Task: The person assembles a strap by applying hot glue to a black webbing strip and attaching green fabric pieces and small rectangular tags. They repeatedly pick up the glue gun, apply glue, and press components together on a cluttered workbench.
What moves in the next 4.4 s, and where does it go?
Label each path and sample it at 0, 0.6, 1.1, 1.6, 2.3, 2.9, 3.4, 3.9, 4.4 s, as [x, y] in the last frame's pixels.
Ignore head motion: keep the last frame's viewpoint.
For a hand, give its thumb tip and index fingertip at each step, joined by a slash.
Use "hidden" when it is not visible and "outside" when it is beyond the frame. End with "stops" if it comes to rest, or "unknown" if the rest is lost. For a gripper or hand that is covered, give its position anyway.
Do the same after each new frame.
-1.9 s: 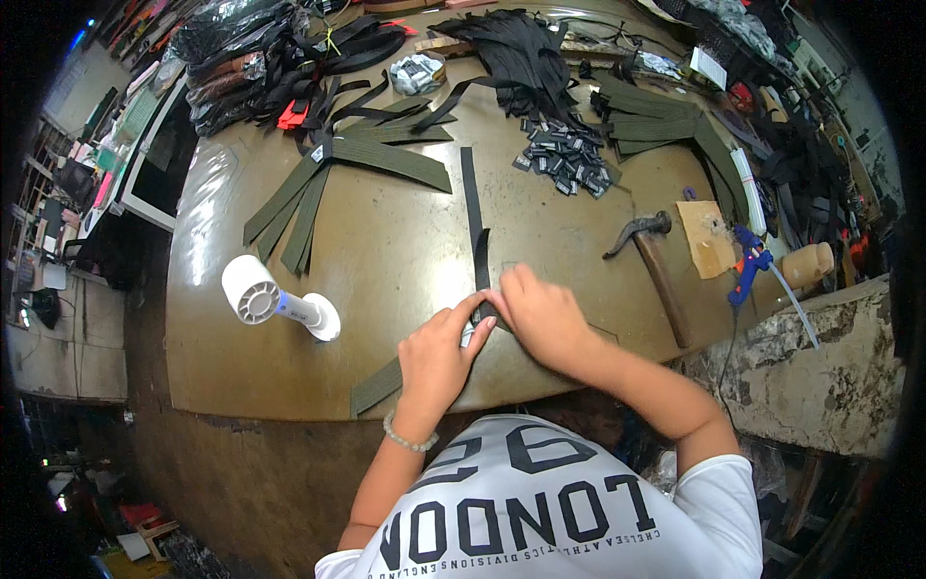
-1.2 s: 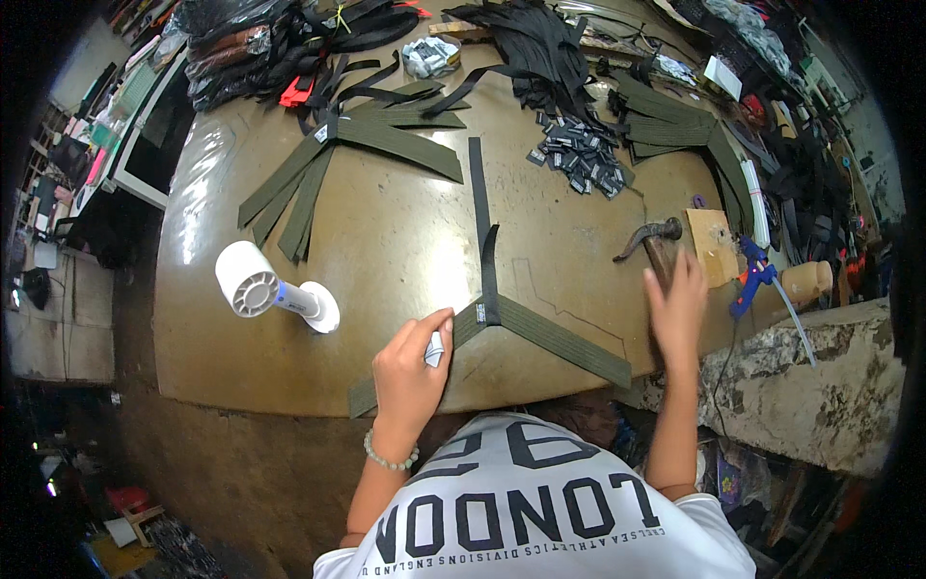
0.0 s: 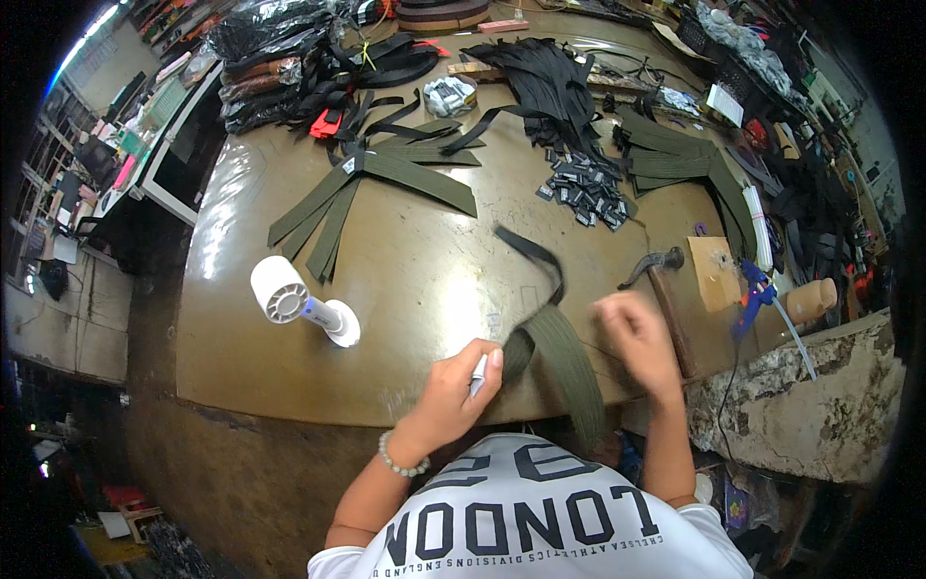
blue hot glue gun: [758, 287] [758, 287] [758, 287] [758, 287] [656, 273] [559, 302] [697, 263] [748, 285] [748, 285]
green V-shaped strap with black webbing: [538, 321] [524, 347] [497, 318] [499, 321] [501, 320] stops
bunch of small tags: [479, 372] [482, 350] [478, 330] [489, 342] [475, 359] [475, 358] [456, 352] [492, 349] [475, 351]
left hand: [500, 359]/[496, 355] [510, 343]/[496, 343] [487, 322]/[478, 312] [484, 344]/[500, 317] [485, 341]/[483, 333] [485, 338]/[483, 332] [473, 328]/[471, 319] [476, 300]/[512, 292] [513, 344]/[510, 334]
right hand: [619, 306]/[607, 296] [516, 349]/[500, 328] [510, 324]/[493, 295] [514, 401]/[499, 381] [673, 283]/[678, 264] [553, 319]/[566, 282] [692, 290]/[696, 281] [547, 367]/[557, 347] [543, 341]/[547, 334]

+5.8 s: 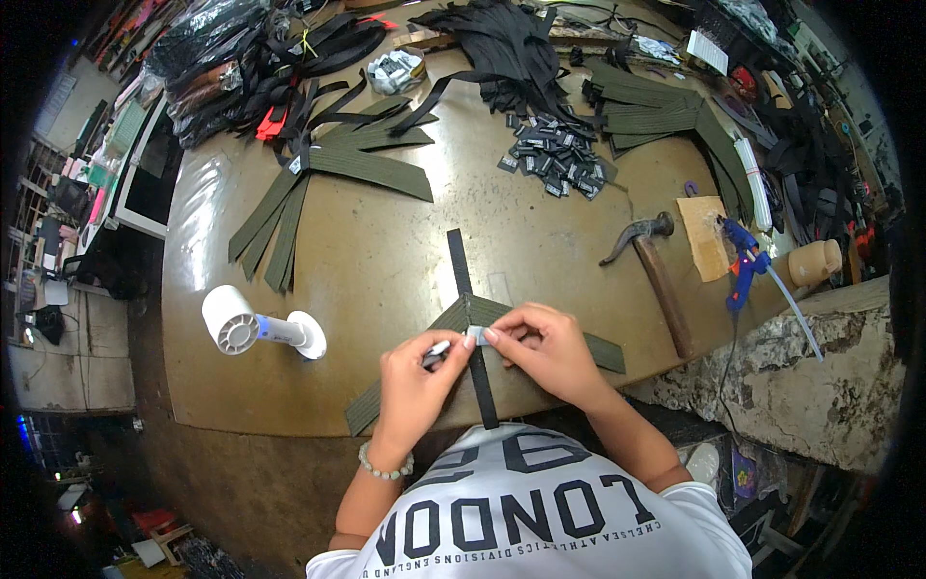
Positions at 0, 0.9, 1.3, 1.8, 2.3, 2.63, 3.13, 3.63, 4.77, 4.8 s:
claw hammer with wooden handle: [654, 269] [654, 269] [654, 269] [654, 269] [654, 269] [655, 280] [516, 334] [666, 273] [655, 273] [656, 272]
green V-shaped strap with black webbing: [469, 308] [468, 306] [469, 308] [468, 308] [465, 312] [465, 320] [461, 324] [465, 323] [303, 157] [303, 157]
bunch of small tags: [435, 353] [429, 347] [437, 335] [443, 323] [428, 320] [417, 318] [401, 314] [447, 332] [236, 140] [228, 128]
small rectangular tag: [477, 336] [478, 307] [477, 307] [474, 317] [470, 329] [470, 329] [470, 329] [465, 325] [312, 148] [312, 148]
left hand: [469, 342]/[461, 342] [458, 342]/[446, 330] [459, 331]/[452, 323] [464, 322]/[448, 321] [469, 328]/[468, 302] [458, 337]/[463, 303] [406, 310]/[414, 298] [470, 327]/[446, 318] [264, 134]/[255, 118] [257, 123]/[250, 105]
right hand: [490, 336]/[494, 336] [479, 316]/[497, 320] [480, 318]/[497, 321] [478, 303]/[464, 292] [502, 203]/[499, 178] [653, 286]/[666, 279] [499, 362]/[517, 347] [656, 270]/[669, 273] [651, 280]/[671, 282] [651, 280]/[670, 282]

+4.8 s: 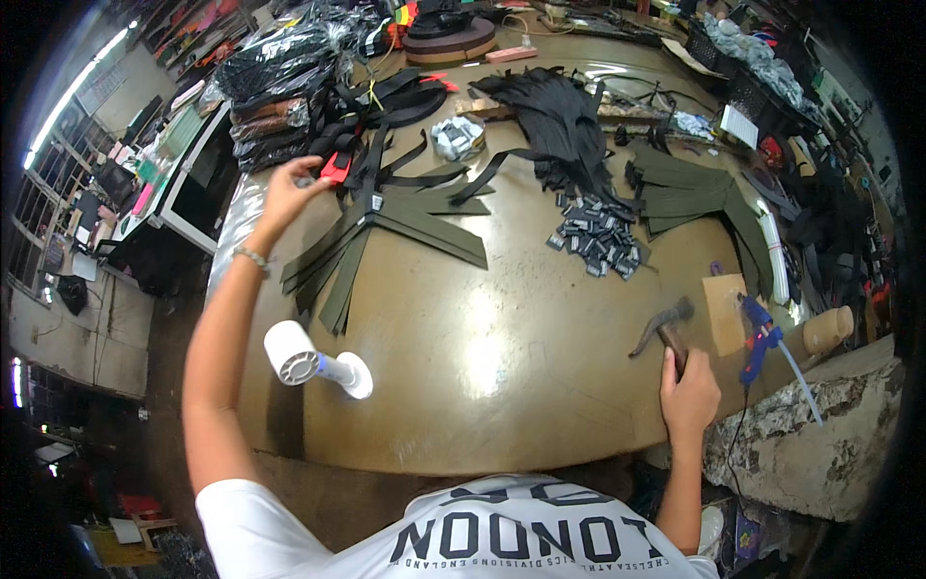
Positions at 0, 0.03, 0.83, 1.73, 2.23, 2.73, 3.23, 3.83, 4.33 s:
bunch of small tags: [302, 179] [296, 167] hidden hidden [525, 275] [469, 382] [461, 391] [490, 450] [499, 466]
black webbing strip: [508, 152] [508, 152] hidden [563, 265] [550, 248] [516, 291] [496, 302] [533, 336] [504, 338]
black webbing strip: hidden hidden hidden hidden hidden [586, 170] [597, 47] hidden hidden
left hand: [331, 180]/[322, 162] [325, 168]/[319, 148] [501, 179]/[497, 167] [546, 270]/[534, 269] [550, 272]/[549, 277] [478, 383]/[486, 382] [478, 392]/[476, 397] [508, 444]/[498, 446] [515, 466]/[514, 439]
right hand: [672, 353]/[690, 355] [672, 353]/[689, 355] [682, 326]/[701, 314] [563, 257]/[542, 268] [554, 237]/[549, 264] [592, 80]/[581, 97] [556, 60]/[574, 69] [538, 237]/[526, 233] [516, 251]/[530, 220]

